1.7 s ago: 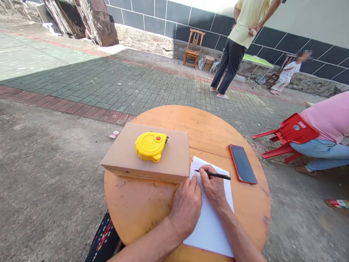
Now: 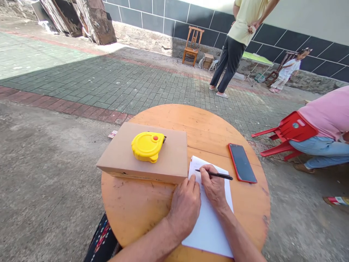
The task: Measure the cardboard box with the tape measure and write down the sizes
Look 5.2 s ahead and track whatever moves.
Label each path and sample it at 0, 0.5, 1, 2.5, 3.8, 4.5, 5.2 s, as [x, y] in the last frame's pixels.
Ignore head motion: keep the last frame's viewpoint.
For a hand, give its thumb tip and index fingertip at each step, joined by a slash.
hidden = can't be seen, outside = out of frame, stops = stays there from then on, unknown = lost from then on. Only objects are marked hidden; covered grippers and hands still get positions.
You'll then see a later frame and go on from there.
black pen: [214, 174] [216, 173] [215, 173] [215, 174] [217, 174] [217, 173] [227, 176]
right hand: [202, 168]/[201, 173] [204, 167]/[202, 172] [203, 167]/[202, 173] [204, 167]/[202, 173] [206, 167]/[204, 172] [205, 167]/[203, 173] [217, 168]/[217, 161]

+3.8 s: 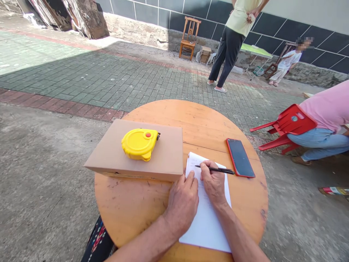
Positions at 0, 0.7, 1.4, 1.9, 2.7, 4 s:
black pen: [215, 170] [214, 169] [225, 172] [213, 192] stops
smartphone in red case: [240, 157] [240, 157] [240, 157] [240, 157] [240, 157] [184, 258]
left hand: [192, 189]/[197, 185] [192, 189]/[197, 185] [191, 189]/[196, 186] [193, 190]/[198, 186] [189, 233]/[189, 211] outside
right hand: [203, 163]/[201, 169] [202, 163]/[200, 169] [214, 164]/[215, 157] [231, 200]/[224, 187] [248, 210]/[241, 197] outside

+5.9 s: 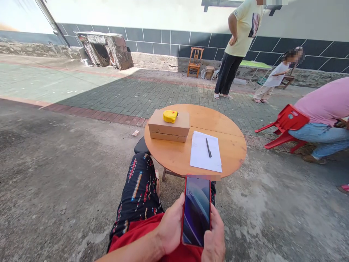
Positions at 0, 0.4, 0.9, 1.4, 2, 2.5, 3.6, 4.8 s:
smartphone in red case: [196, 211] [197, 211] [197, 211] [196, 211] [196, 211] [195, 211] [201, 204] [226, 138]
left hand: [187, 193]/[204, 196] [187, 193]/[203, 196] [186, 193]/[205, 198] [186, 193]/[204, 198] [186, 192]/[202, 197] [186, 192]/[203, 197] [191, 186]/[212, 196] [148, 181]/[144, 172]

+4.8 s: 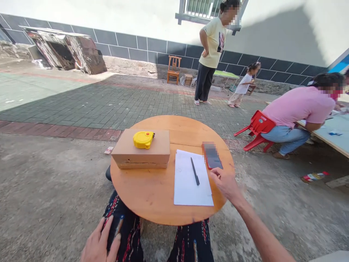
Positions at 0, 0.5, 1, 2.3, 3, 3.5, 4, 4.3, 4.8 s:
black pen: [195, 171] [202, 189] [238, 203] [193, 168] stops
yellow tape measure: [143, 140] [143, 140] [143, 140] [143, 140] [171, 134] [189, 174] [201, 228] [199, 259] [201, 244]
cardboard box: [142, 150] [142, 150] [142, 150] [142, 150] [145, 148] [146, 168] [143, 169] stops
right hand: [212, 172]/[211, 174] [204, 187]/[196, 181] [237, 202]/[229, 197] [202, 165]/[192, 161] [165, 133]/[166, 131] [192, 170]/[190, 165] [221, 229]/[194, 209] outside/[185, 225] [213, 229]/[191, 225]

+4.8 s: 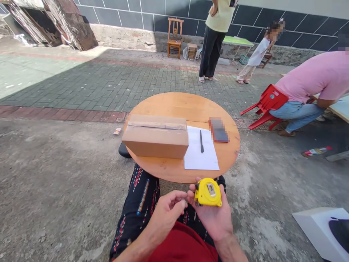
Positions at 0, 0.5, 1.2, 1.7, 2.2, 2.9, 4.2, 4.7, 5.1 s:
yellow tape measure: [209, 193] [205, 200] [201, 207] [201, 209] [205, 204] [212, 136] [204, 120] [196, 119] [196, 119]
left hand: [188, 201]/[191, 198] [193, 202]/[200, 209] [182, 204]/[184, 206] [179, 206]/[175, 211] [168, 202]/[162, 208] [118, 120]/[114, 130] [137, 118]/[131, 123] [131, 118]/[124, 124] [129, 118]/[123, 124]
right hand: [219, 183]/[201, 180] [218, 192]/[199, 185] [202, 222]/[198, 197] [205, 225]/[199, 200] [208, 219]/[202, 195] [212, 147]/[211, 129] [203, 125]/[201, 117] [197, 124]/[193, 116] [197, 125]/[194, 116]

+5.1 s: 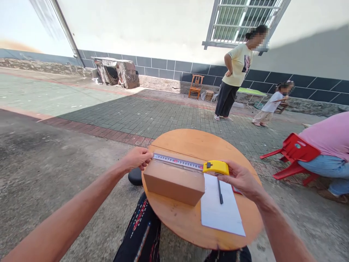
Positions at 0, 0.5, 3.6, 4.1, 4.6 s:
yellow tape measure: [216, 168] [221, 168] outside [197, 245] [204, 215]
cardboard box: [174, 179] [174, 179] [174, 179] [179, 168] [178, 160]
left hand: [156, 156]/[150, 160] [158, 155]/[152, 160] [196, 169]/[193, 168] [184, 156]/[187, 157] [182, 139]/[182, 136]

